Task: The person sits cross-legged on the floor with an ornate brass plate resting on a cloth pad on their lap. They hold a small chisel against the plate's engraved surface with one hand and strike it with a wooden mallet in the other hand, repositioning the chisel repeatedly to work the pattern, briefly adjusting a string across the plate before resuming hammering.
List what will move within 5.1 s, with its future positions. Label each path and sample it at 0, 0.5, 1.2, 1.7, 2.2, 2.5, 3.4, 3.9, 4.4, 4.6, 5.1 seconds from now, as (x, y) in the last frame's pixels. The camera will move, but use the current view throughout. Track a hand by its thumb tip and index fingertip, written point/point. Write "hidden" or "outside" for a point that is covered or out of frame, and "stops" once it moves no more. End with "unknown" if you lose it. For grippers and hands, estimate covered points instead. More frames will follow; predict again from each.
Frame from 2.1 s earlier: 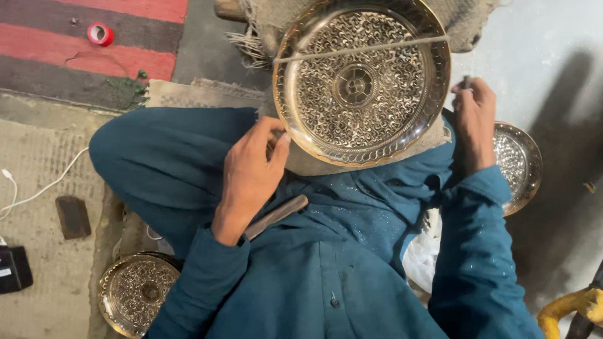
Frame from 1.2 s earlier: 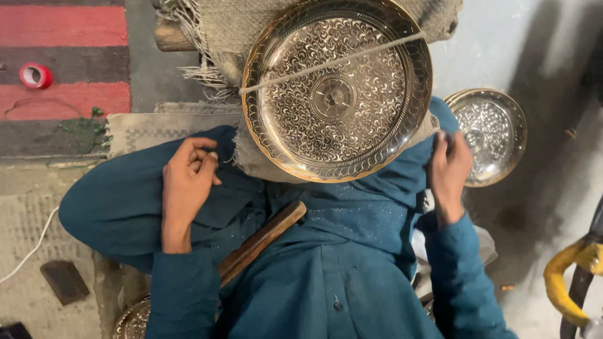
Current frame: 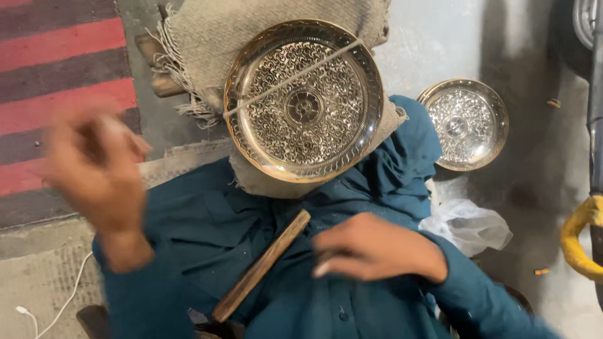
wooden mallet stick: (261, 266) (261, 266) (261, 266) (274, 260) (260, 276) (222, 217) (200, 149) (199, 150) (203, 138) (204, 127) (192, 133)
small metal chisel with red tape: (325, 256) hidden hidden (359, 126) (303, 144) (301, 145) (299, 144) (300, 145) (300, 144) (297, 146) (295, 148)
left hand: (112, 116)/(119, 110) outside outside (280, 272)/(274, 252) (265, 281)/(262, 266) (234, 250)/(221, 217) (207, 176)/(212, 118) (200, 169)/(211, 115) (200, 168)/(209, 114) (196, 170)/(205, 117) (199, 176)/(189, 120)
right hand: (321, 263)/(328, 252) (195, 274)/(158, 260) (295, 28)/(286, 16) (362, 129)/(357, 118) (303, 154)/(299, 137) (299, 155)/(293, 134) (299, 155)/(296, 135) (300, 154)/(295, 136) (299, 155)/(294, 135) (297, 157)/(292, 138) (293, 159)/(293, 140)

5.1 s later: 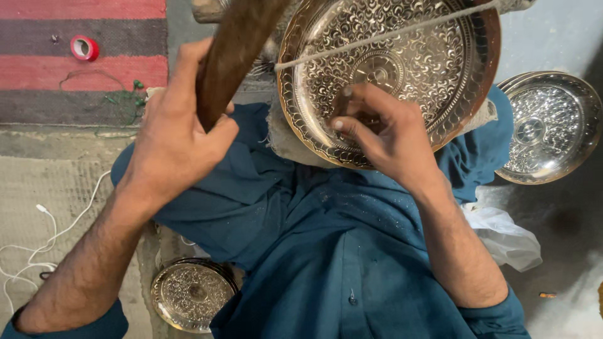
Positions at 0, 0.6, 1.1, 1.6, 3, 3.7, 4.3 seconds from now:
wooden mallet stick: (226, 66) (228, 98) (253, 120) (256, 113) (236, 94) (262, 123) (266, 136)
left hand: (225, 119)/(224, 45) (215, 124)/(229, 64) (243, 155)/(239, 95) (241, 142)/(250, 77) (229, 135)/(220, 77) (245, 149)/(245, 84) (262, 169)/(245, 119)
right hand: (337, 122)/(343, 98) (338, 120)/(340, 95) (336, 127)/(339, 109) (340, 125)/(342, 110) (337, 126)/(338, 107) (338, 127)/(346, 108) (341, 132)/(342, 115)

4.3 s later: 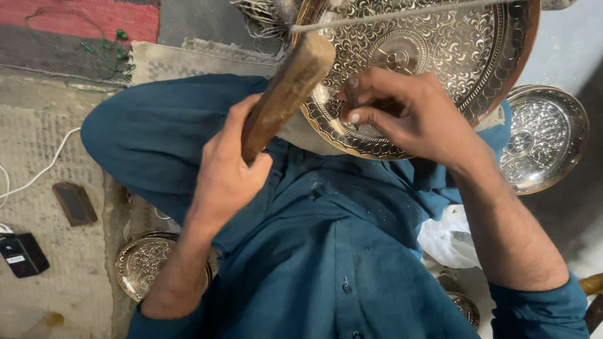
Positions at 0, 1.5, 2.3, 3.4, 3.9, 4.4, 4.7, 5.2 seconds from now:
wooden mallet stick: (273, 110) (273, 110) (258, 86) (271, 108) (271, 106) (278, 121) (275, 113) (265, 112)
left hand: (262, 146)/(253, 89) (263, 149)/(253, 93) (251, 127)/(252, 70) (266, 150)/(252, 96) (262, 146)/(257, 87) (254, 144)/(255, 85) (257, 143)/(251, 85) (251, 143)/(248, 88)
right hand: (351, 117)/(355, 99) (353, 121)/(348, 101) (355, 118)/(346, 98) (355, 125)/(351, 105) stops

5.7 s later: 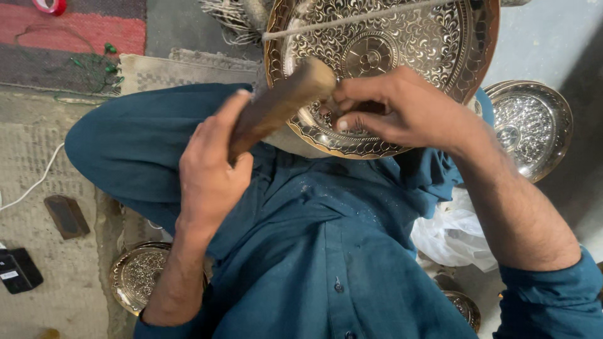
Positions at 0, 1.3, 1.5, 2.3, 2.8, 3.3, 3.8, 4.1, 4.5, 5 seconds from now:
wooden mallet stick: (259, 119) (268, 234) (268, 234) (268, 234) (253, 224) (158, 195) (178, 97) (181, 77) (164, 76) (148, 48)
small metal chisel with red tape: (334, 109) outside outside (567, 66) (395, 60) (325, 75) (319, 79) stops
left hand: (246, 150)/(235, 92) (271, 164)/(266, 156) (300, 135)/(286, 134) (246, 136)/(242, 135) (256, 240)/(251, 208) (158, 238)/(159, 202) (221, 149)/(201, 116) (197, 123)/(189, 60) (203, 109)/(205, 27) (200, 102)/(192, 13)
right hand: (340, 128)/(329, 109) outside outside (554, 68)/(561, 62) (393, 75)/(397, 50) (327, 94)/(322, 59) (317, 98)/(317, 80) (318, 100)/(324, 91) (319, 98)/(320, 80) (319, 97)/(318, 82)

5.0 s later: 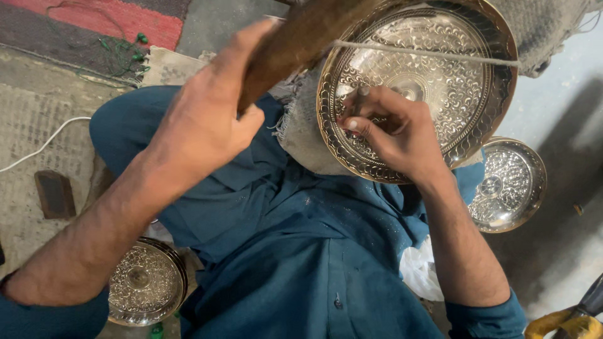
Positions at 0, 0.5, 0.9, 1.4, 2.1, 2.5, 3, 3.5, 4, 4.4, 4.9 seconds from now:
wooden mallet stick: (273, 62) (267, 86) (274, 85) (281, 63) (272, 90) (287, 101) (288, 98) (299, 74) (298, 83) (299, 73) (295, 56)
small metal chisel with red tape: (354, 107) (352, 110) (351, 112) (352, 109) (367, 102) (358, 108) (355, 111) (356, 107) (353, 107) stops
left hand: (252, 109)/(277, 37) (251, 108)/(277, 44) (253, 108)/(280, 43) (256, 111)/(286, 44) (251, 129)/(250, 72) (262, 141)/(267, 81) (260, 110)/(290, 52) (265, 111)/(290, 47) (267, 103)/(292, 43) (263, 97)/(282, 30) (253, 106)/(282, 45)

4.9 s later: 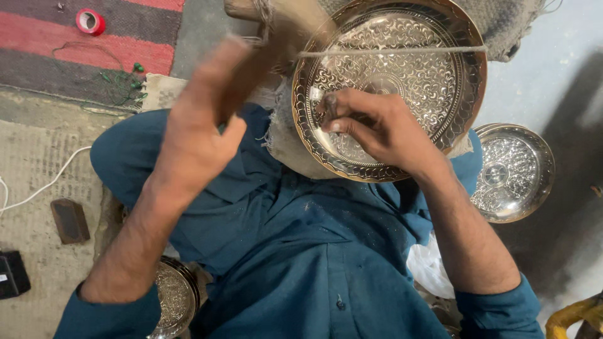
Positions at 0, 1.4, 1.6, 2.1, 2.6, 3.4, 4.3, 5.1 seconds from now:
wooden mallet stick: (250, 71) (269, 83) (268, 80) (261, 94) (264, 72) (249, 66) (234, 89) (261, 92)
small metal chisel with red tape: (329, 111) (337, 103) (337, 102) (335, 107) (335, 103) (331, 104) (361, 80) (351, 92)
left hand: (236, 120)/(252, 61) (247, 114)/(259, 50) (247, 109)/(255, 48) (247, 115)/(261, 56) (243, 113)/(264, 57) (235, 104)/(232, 39) (222, 124)/(216, 73) (247, 135)/(239, 82)
right hand: (334, 126)/(330, 114) (337, 119)/(340, 110) (336, 118)/(337, 110) (335, 118)/(332, 107) (335, 120)/(333, 111) (333, 120)/(328, 104) (360, 93)/(362, 90) (344, 108)/(347, 85)

